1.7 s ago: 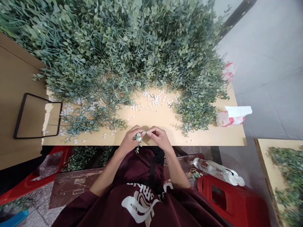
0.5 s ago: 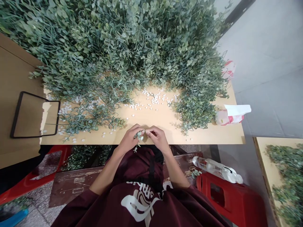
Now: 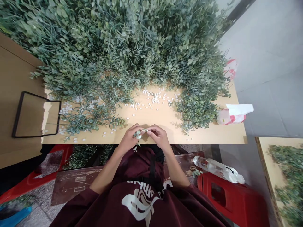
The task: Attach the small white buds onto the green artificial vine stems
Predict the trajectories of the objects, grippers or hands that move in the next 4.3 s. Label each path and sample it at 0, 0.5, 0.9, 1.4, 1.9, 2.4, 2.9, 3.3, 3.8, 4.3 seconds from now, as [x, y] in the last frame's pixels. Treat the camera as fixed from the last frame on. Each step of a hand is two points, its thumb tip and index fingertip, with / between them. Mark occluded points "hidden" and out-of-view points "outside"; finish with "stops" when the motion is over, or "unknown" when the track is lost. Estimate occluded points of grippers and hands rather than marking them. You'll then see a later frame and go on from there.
green artificial vine sprig: [138, 137] [138, 137] [138, 137] [138, 137] [138, 137] [138, 137] [138, 135] [138, 131] [137, 124] [138, 129]
left hand: [144, 131]/[146, 133] [145, 132]/[146, 136] [145, 132]/[146, 137] [146, 132]/[147, 136] [146, 132]/[146, 136] [146, 132]/[146, 136] [147, 132]/[147, 134] [142, 131]/[142, 122] [127, 136]/[127, 131] [140, 127]/[136, 128]
right hand: [148, 132]/[146, 130] [148, 132]/[147, 131] [148, 133]/[147, 132] [147, 134]/[146, 130] [146, 134]/[145, 131] [147, 134]/[146, 132] [148, 133]/[146, 131] [150, 129]/[149, 129] [149, 125]/[149, 127] [146, 133]/[146, 133]

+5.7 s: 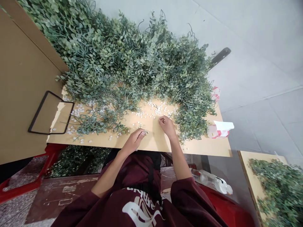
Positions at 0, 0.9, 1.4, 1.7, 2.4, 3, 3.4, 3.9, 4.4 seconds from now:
left hand: [145, 133]/[146, 137] [148, 138]/[150, 141] stops
right hand: [159, 121]/[159, 121] [151, 134]/[150, 136] [151, 135]/[151, 136] [151, 135]/[151, 136] [150, 135]/[151, 137] [149, 135]/[150, 137] stops

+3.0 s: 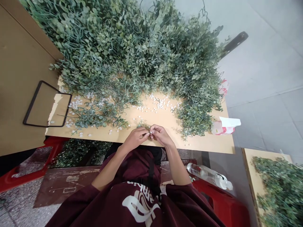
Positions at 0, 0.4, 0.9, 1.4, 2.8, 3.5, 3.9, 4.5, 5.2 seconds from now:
green artificial vine sprig: [143, 128] [143, 128] [143, 127] [145, 129] [157, 141] [156, 141] [156, 141] [158, 144] [156, 148]
small white bud: [151, 132] [151, 132] [150, 133] [150, 134] [167, 147] [164, 147] [164, 147] [164, 150] [161, 154]
left hand: [150, 134]/[150, 137] [149, 133]/[149, 138] [149, 133]/[149, 137] [150, 134]/[149, 137] [163, 148]/[162, 148] [162, 148]/[162, 148] [161, 148]/[161, 149] [161, 149]/[159, 152] [160, 152]/[157, 155]
right hand: [150, 131]/[151, 132] [150, 131]/[150, 133] [150, 131]/[151, 133] [151, 133]/[150, 134] [169, 149]/[167, 148] [166, 148]/[165, 148] [165, 149]/[163, 149] [164, 154]/[163, 149] [163, 156]/[162, 156]

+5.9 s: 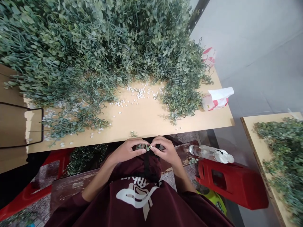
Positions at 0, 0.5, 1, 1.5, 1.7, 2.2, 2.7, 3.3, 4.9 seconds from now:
green artificial vine sprig: [141, 144] [138, 144] [140, 145] [145, 142] [153, 149] hidden hidden hidden hidden
green artificial vine sprig: hidden hidden hidden hidden hidden hidden hidden [157, 68] [99, 118]
left hand: [146, 150]/[149, 145] [144, 147]/[144, 149] [145, 151]/[144, 153] [141, 144]/[146, 141] [126, 133]/[133, 127] [124, 127]/[127, 122] [122, 126]/[126, 122] [122, 126]/[126, 122] [106, 123]/[108, 121]
right hand: [152, 148]/[151, 148] [147, 150]/[146, 148] [146, 153]/[146, 151] [152, 146]/[151, 146] [159, 152]/[159, 152] [164, 132]/[162, 132] [144, 78]/[144, 70] [163, 61]/[162, 66] [130, 153]/[126, 148]

